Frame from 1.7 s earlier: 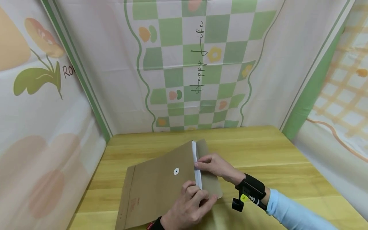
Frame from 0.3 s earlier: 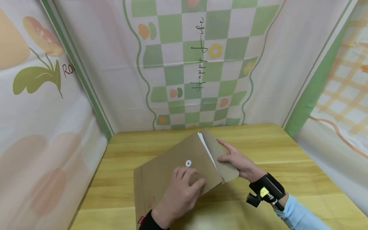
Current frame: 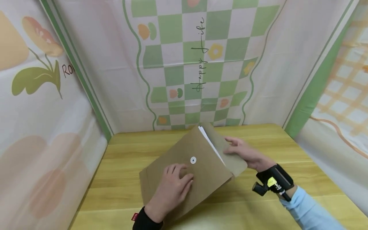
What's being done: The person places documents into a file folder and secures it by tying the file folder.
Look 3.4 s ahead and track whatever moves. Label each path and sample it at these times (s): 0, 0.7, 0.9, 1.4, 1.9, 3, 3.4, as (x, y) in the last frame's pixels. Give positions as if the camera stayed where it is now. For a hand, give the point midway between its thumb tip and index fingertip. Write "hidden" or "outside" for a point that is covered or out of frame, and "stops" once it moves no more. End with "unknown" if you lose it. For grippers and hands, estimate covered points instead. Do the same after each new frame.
brown string-tie file folder: (187, 171) (208, 177) (207, 184) (197, 175) (198, 153) (199, 151) hidden
stack of white documents: (211, 145) (213, 144) (210, 150) (197, 135) (201, 123) hidden hidden
left hand: (197, 180) (172, 150) (169, 143) (164, 138) (174, 129) (180, 126) unknown
right hand: (228, 144) (227, 128) (223, 133) (237, 115) (246, 115) (242, 113) unknown

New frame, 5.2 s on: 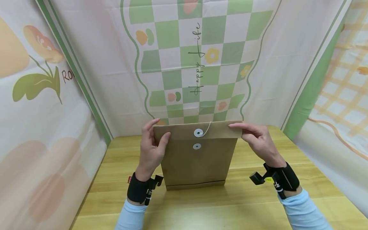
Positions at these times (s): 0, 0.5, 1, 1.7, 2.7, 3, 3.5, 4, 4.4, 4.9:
left hand: (170, 129) (174, 135) (174, 136) (174, 137) (174, 138) (174, 138) (179, 141) stops
right hand: (245, 130) (239, 128) (217, 123) (217, 125) (214, 144) (215, 143) (203, 158) (200, 165) (203, 167) (209, 171)

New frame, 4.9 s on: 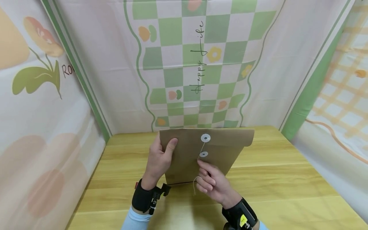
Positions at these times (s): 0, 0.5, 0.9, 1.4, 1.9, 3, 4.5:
right hand: (210, 170) (223, 165) (239, 154) (247, 144) (251, 143) (236, 134) (209, 149)

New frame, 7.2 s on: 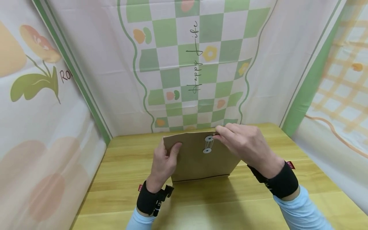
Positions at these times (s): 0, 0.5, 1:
right hand: (222, 136) (213, 140) unknown

